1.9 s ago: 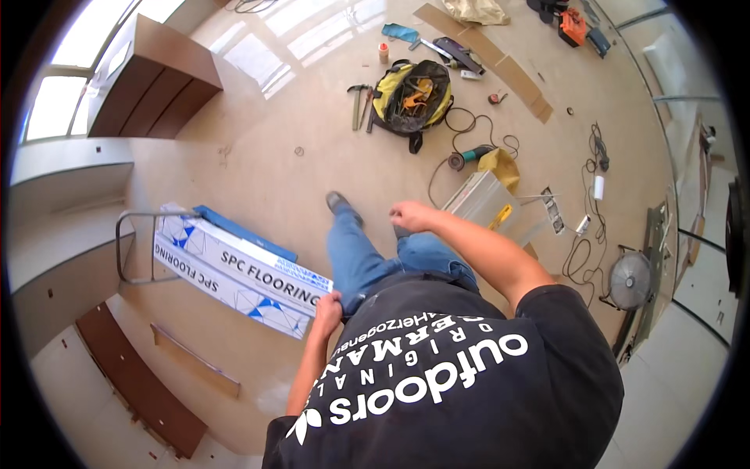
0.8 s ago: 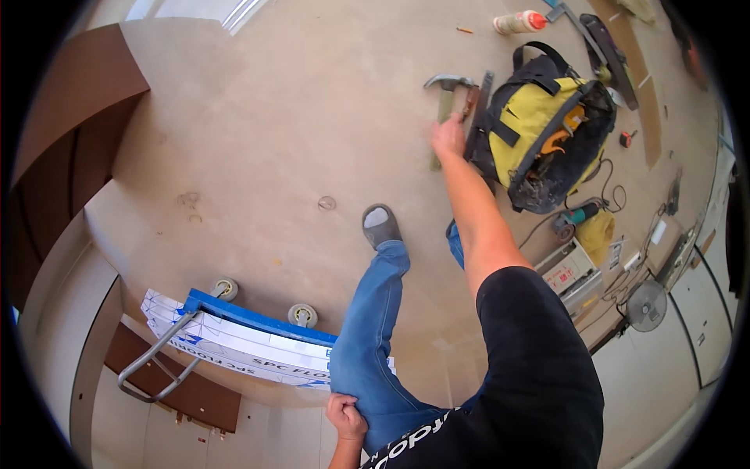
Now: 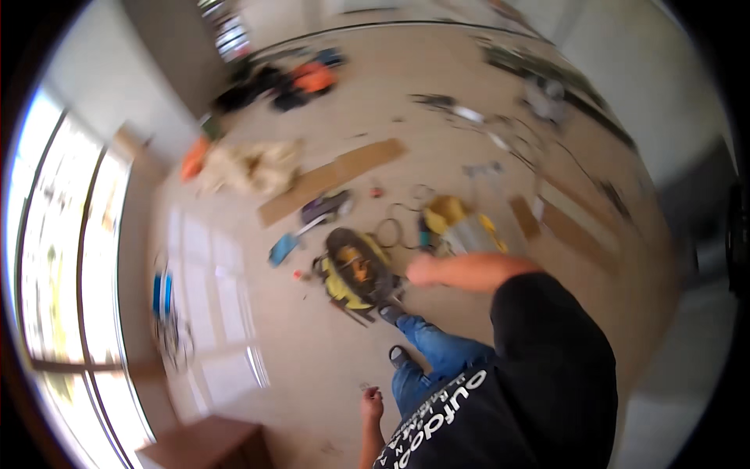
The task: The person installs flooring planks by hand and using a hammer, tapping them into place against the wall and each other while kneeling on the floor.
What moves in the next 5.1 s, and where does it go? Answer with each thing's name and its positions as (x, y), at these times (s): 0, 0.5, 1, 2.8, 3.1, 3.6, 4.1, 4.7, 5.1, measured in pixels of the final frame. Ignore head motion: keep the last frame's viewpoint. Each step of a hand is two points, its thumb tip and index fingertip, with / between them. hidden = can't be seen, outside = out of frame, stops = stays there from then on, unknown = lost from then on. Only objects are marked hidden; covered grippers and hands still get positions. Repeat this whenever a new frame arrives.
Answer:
claw hammer with yellow-green handle: hidden hidden (564, 279) (621, 222) (622, 193) (621, 157) (620, 136) (609, 104) (601, 87)
left hand: (377, 391)/(378, 387) (382, 338)/(383, 332) (447, 354)/(447, 354) (577, 146)/(574, 146) (584, 115)/(582, 116) (582, 117)/(579, 118) (577, 80)/(576, 80) (577, 82)/(575, 82) (571, 56)/(570, 56)
right hand: (425, 282)/(422, 279) (522, 192)/(518, 188) (600, 289)/(597, 290) (630, 213)/(627, 213) (629, 185)/(627, 187) (622, 146)/(623, 149) (618, 123)/(618, 126) (607, 92)/(608, 95) (598, 76)/(600, 80)

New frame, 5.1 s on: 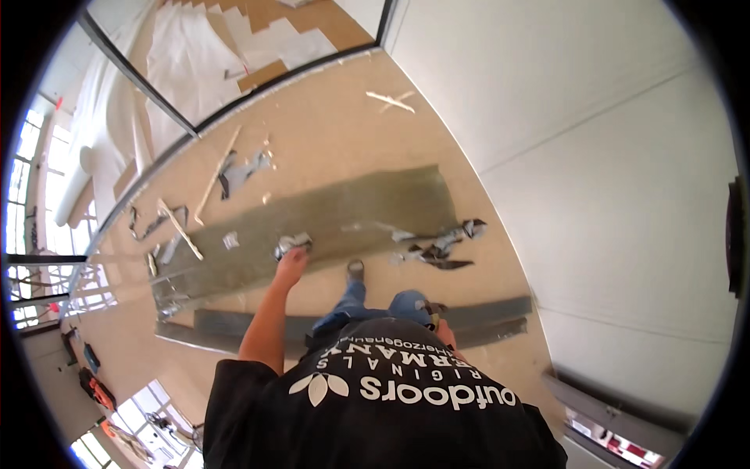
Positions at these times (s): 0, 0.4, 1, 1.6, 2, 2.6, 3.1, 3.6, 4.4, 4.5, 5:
claw hammer with yellow-green handle: (442, 328) (451, 200) (434, 78) (394, 2) outside outside outside outside (301, 21) (301, 23) (305, 35)
left hand: (306, 256)/(305, 252) (319, 184)/(318, 183) (337, 146)/(337, 148) (289, 10)/(286, 11) (343, 46)/(340, 54) outside outside outside (322, 37)/(324, 38) (323, 37)/(324, 38) (350, 41)/(352, 42)
right hand: (429, 321)/(440, 321) (434, 198)/(439, 201) (422, 79)/(429, 85) (392, 0)/(398, 5) outside outside outside outside (304, 23)/(300, 24) (305, 25)/(300, 25) (309, 37)/(304, 38)

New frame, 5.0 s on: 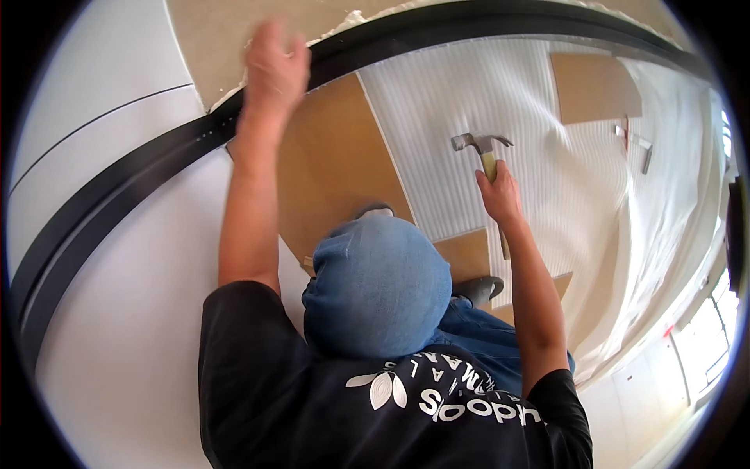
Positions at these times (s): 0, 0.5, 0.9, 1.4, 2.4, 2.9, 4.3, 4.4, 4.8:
claw hammer with yellow-green handle: (493, 185) (484, 157) (491, 168) (496, 156) (489, 150) (478, 135) (453, 123) stops
left hand: (308, 42)/(296, 22) (336, 147)/(321, 118) (334, 152)/(324, 123) (386, 148)/(392, 136) (401, 149)/(397, 150) (369, 173)/(379, 158) (402, 157)/(403, 156) stops
right hand: (479, 173)/(494, 175) (464, 146)/(480, 147) (468, 146)/(483, 149) (472, 139)/(487, 143) (469, 138)/(484, 140) (460, 133)/(477, 135) (422, 109)/(438, 108) stops

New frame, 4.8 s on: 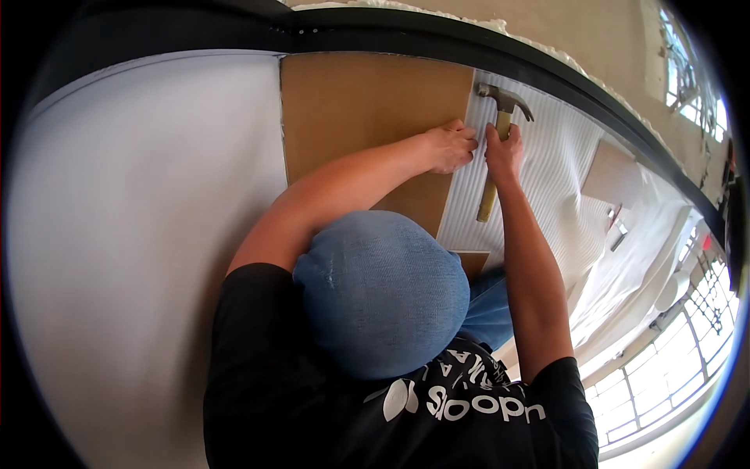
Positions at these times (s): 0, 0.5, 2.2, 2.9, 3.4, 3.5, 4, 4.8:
claw hammer with yellow-green handle: (497, 145) (499, 144) (558, 232) (549, 236) stops
left hand: (459, 160)/(453, 160) (462, 162)/(454, 160) (373, 151)/(384, 120) (377, 158)/(379, 126) (282, 199)/(267, 174) (283, 202)/(268, 179) (296, 192)/(284, 171) (309, 191)/(300, 174)
right hand: (488, 126)/(497, 131) (488, 124)/(498, 129) (552, 245)/(553, 242) (461, 339)/(450, 335) (450, 327)/(449, 321) (454, 328)/(451, 322) (445, 332)/(448, 328) (462, 329)/(459, 325)

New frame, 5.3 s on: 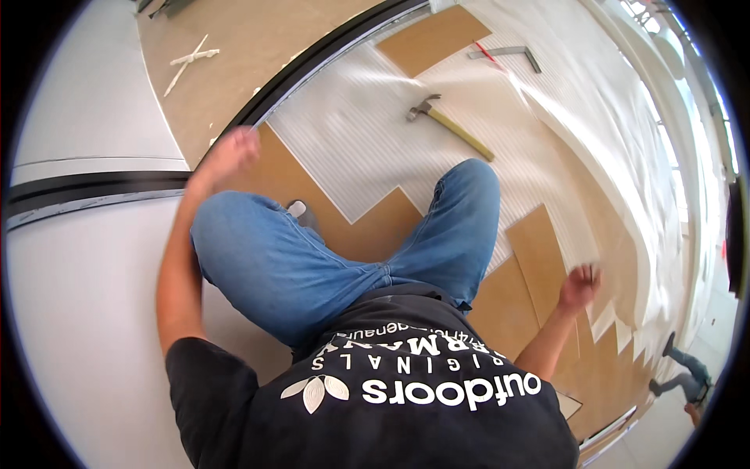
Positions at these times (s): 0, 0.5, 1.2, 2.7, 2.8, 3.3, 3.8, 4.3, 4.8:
light brown flooring plank: (595, 234) (406, 63) (324, 168) (353, 183) (355, 183) (341, 159) (344, 157) (338, 164) (336, 168)
left hand: (256, 144)/(263, 138) outside/(333, 14) (352, 129)/(330, 122) (364, 135)/(347, 131) (365, 136)/(346, 135) (371, 123)/(362, 130) (326, 130)/(320, 139) (344, 126)/(345, 113) (331, 132)/(340, 113)
right hand: (600, 272)/(596, 270) (318, 146)/(320, 137) (388, 169)/(390, 164) (389, 174)/(396, 171) (390, 177)/(397, 174) (378, 159)/(382, 154) (378, 159)/(378, 146) (373, 153)/(377, 148) (368, 151)/(372, 148)

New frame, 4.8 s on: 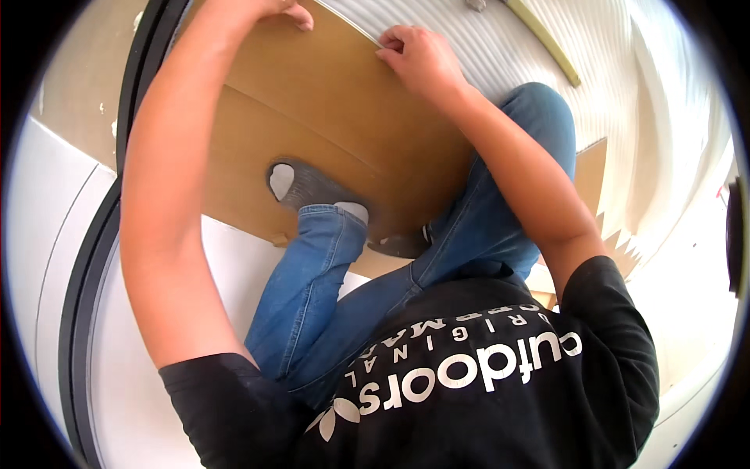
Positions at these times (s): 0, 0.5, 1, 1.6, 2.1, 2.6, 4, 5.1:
claw hammer with yellow-green handle: (537, 29) (537, 29) (543, 31) (559, 30) outside outside (499, 99) (527, 18)
light brown flooring plank: (322, 80) (323, 80) (308, 51) (314, 50) (312, 51) (316, 54) (321, 80) (338, 82)
left hand: (301, 28)/outside (304, 34)/(306, 2) outside/(327, 12) outside/(333, 10) outside/(331, 6) outside/(335, 5) outside/(319, 3) outside/(322, 1)
right hand: (383, 52)/(387, 42) (383, 54)/(382, 47) (552, 47)/(561, 27) (551, 34)/(559, 24) outside outside (496, 106)/(503, 90) (523, 25)/(526, 4)

